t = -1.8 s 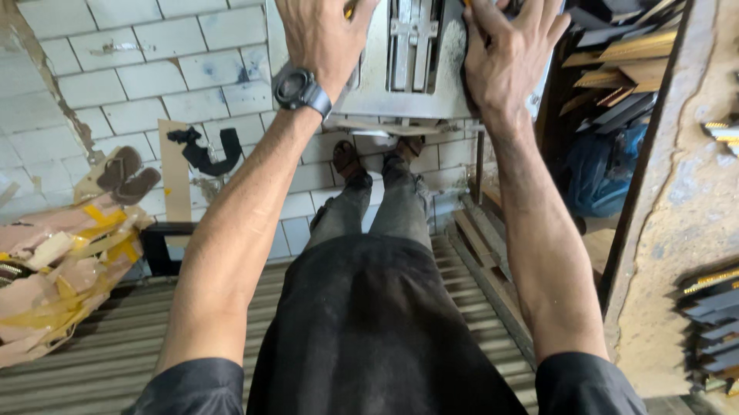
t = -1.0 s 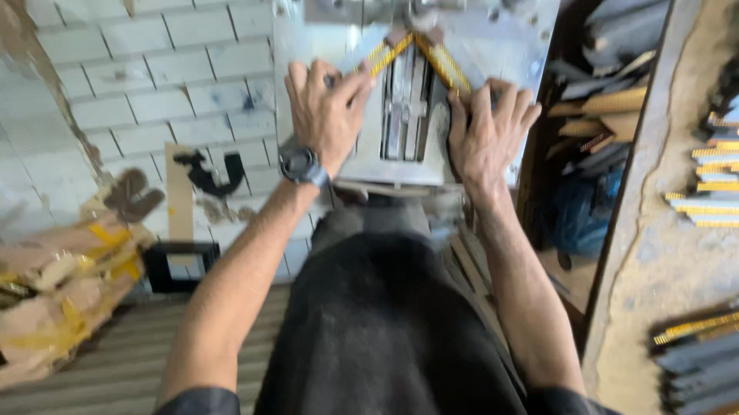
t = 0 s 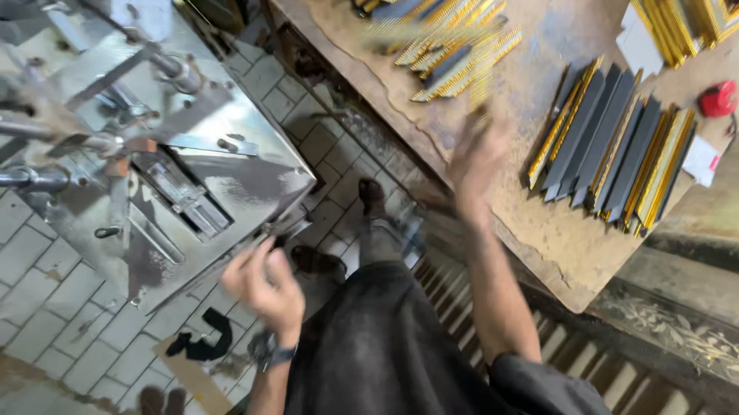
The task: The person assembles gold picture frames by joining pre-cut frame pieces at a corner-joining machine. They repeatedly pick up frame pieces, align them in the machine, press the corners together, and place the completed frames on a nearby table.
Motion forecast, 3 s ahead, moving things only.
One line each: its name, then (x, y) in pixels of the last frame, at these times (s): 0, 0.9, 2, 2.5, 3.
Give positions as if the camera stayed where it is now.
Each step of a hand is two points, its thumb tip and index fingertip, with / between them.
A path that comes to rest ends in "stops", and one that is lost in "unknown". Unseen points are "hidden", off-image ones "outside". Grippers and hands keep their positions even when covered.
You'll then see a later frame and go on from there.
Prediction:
short gold frame piece: (421, 31) outside hidden hidden hidden
long gold frame piece: (480, 92) (573, 52) hidden hidden hidden
short gold frame piece: hidden (464, 26) (108, 157) (107, 144) (125, 151)
long gold frame piece: hidden (676, 84) (171, 120) (169, 113) (170, 120)
left hand: (277, 257)/(269, 247) (439, 78)/(433, 57) (123, 175)/(103, 162) (126, 173)/(112, 165) (130, 161)/(113, 151)
right hand: (472, 113)/(488, 93) (667, 108)/(690, 85) (205, 126)/(184, 115) (190, 132)/(203, 127) (179, 124)/(189, 111)

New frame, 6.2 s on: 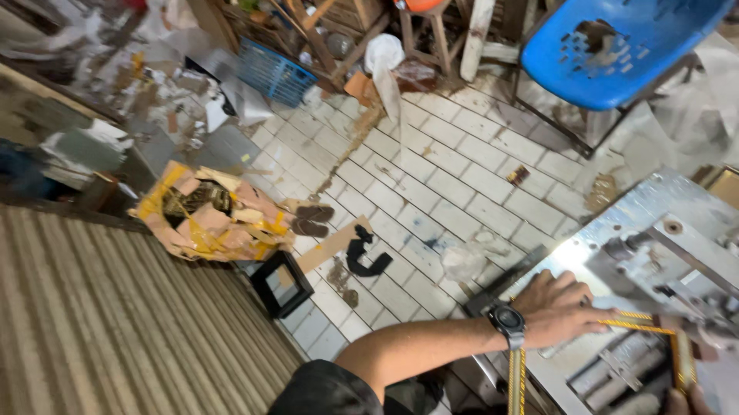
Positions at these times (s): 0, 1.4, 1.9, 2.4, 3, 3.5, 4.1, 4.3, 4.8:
gold picture frame: (600, 375) (609, 405) (628, 397) outside (626, 408) (632, 398) (629, 390) (630, 395) (638, 391)
left hand: (597, 334)/(614, 320) (638, 357)/(647, 343) (633, 345)/(643, 334) (517, 414)/(512, 396) (643, 387)/(674, 361) (636, 346)/(648, 333) (640, 345)/(650, 330) (649, 347)/(651, 333) (639, 347)/(649, 336)

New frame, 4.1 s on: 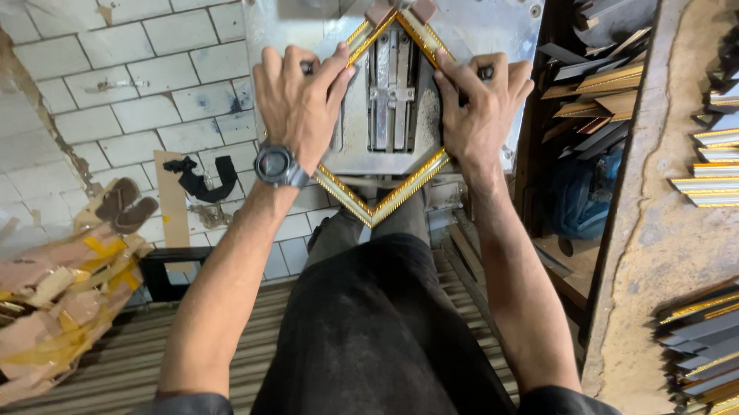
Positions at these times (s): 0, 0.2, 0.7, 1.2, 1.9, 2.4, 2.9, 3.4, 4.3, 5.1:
gold picture frame: (381, 118) (384, 117) (383, 116) (331, 150) outside outside outside outside outside outside
left hand: (352, 73)/(343, 53) (354, 71)/(344, 56) (355, 75)/(350, 57) (315, 197)/(290, 195) outside outside outside outside outside outside
right hand: (440, 75)/(445, 58) (440, 76)/(452, 80) (438, 74)/(455, 79) (424, 151)/(445, 108) outside outside outside outside outside outside

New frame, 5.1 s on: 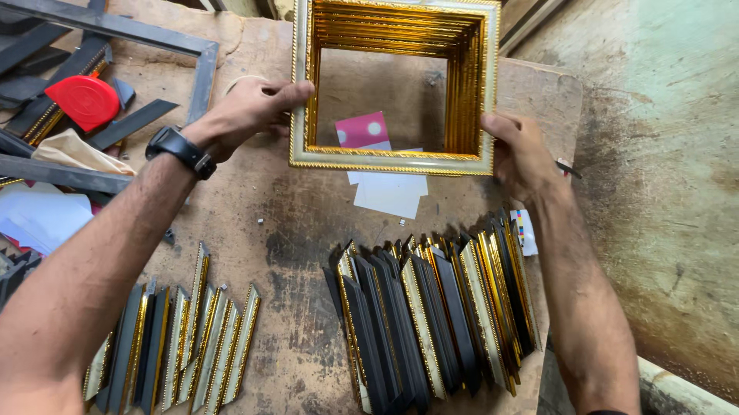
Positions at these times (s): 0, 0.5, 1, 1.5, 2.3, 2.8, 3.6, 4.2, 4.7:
gold picture frame: (395, 83) (388, 75) (417, 268) stops
stack of gold picture frames: (395, 83) (384, 79) (426, 235) stops
bunch of long gold and black frame pieces: (433, 314) (433, 314) (433, 314) (422, 343) (450, 359) stops
short gold frame piece: hidden hidden hidden hidden hidden hidden (253, 283) outside outside
long gold frame piece: hidden hidden hidden hidden (491, 317) (534, 333) (455, 331) outside outside
left hand: (302, 96)/(295, 111) (292, 61)/(298, 76) (243, 245)/(237, 217) outside/(351, 361) outside (86, 270)/(13, 240) (226, 320)/(212, 303) outside outside
right hand: (483, 120)/(472, 123) (466, 109)/(460, 107) (588, 247)/(591, 216) (490, 375)/(515, 345) (476, 358)/(492, 351) (499, 391)/(517, 388) (402, 393)/(421, 380) outside outside

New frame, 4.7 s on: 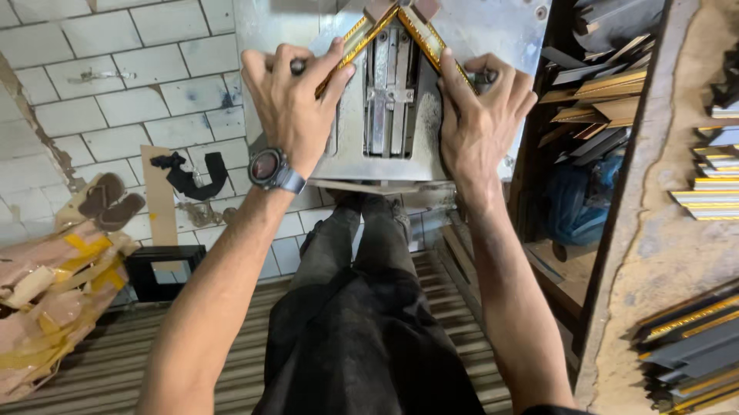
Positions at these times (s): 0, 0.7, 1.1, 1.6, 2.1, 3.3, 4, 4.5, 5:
short gold frame piece: (352, 44) (359, 35) (342, 46) (360, 58) (355, 14) outside stops
long gold frame piece: (433, 46) (450, 50) (446, 40) (438, 70) (428, 31) outside stops
short gold frame piece: hidden hidden hidden hidden hidden outside (369, 67) outside (365, 4)
long gold frame piece: hidden hidden hidden hidden hidden outside (536, 146) (448, 10) (443, 12)
left hand: (353, 56)/(344, 30) (351, 59)/(354, 28) (355, 51)/(341, 28) (355, 68)/(355, 45) (345, 75)/(340, 53) outside (365, 120)/(369, 87) (353, 40)/(350, 9) (352, 40)/(350, 10)
right hand: (455, 72)/(451, 45) (465, 75)/(458, 46) (452, 65)/(455, 49) (444, 69)/(457, 74) (435, 91)/(469, 52) outside (546, 185)/(560, 162) (462, 55)/(464, 23) (470, 47)/(465, 17)

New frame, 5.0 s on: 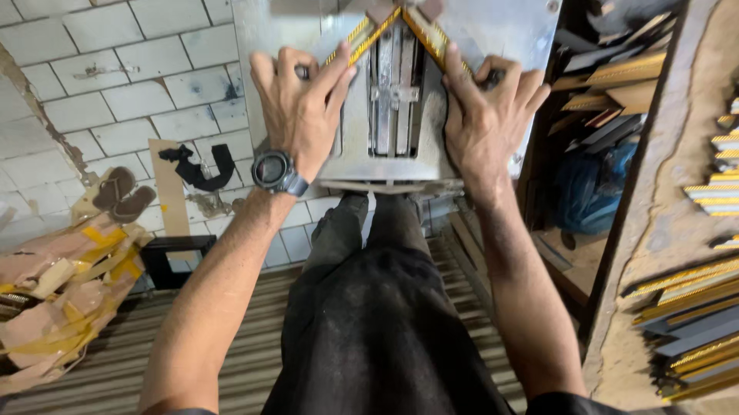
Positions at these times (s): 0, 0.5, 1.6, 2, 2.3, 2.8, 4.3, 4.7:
short gold frame piece: outside outside outside outside (708, 157) (455, 197) (362, 173) (371, 186)
long gold frame piece: (725, 243) (725, 243) (725, 243) (684, 219) outside (487, 66) (466, 31) (485, 22)
short gold frame piece: (360, 41) (358, 62) (366, 243) (361, 192) (323, 160) (381, 30) (388, 6) (392, 32)
long gold frame piece: (436, 44) (431, 58) (431, 196) (385, 222) (354, 239) (355, 193) (437, 163) (442, 184)
left hand: (348, 75)/(346, 49) (348, 85)/(344, 64) (390, 182)/(403, 167) (360, 188)/(349, 163) (331, 175)/(316, 152) (354, 92)/(352, 64) (376, 49)/(372, 28) (377, 76)/(337, 44)
right hand: (462, 77)/(457, 50) (448, 89)/(461, 89) (474, 218)/(473, 196) outside outside (508, 142)/(512, 108) (469, 49)/(488, 50) (491, 74)/(514, 48)

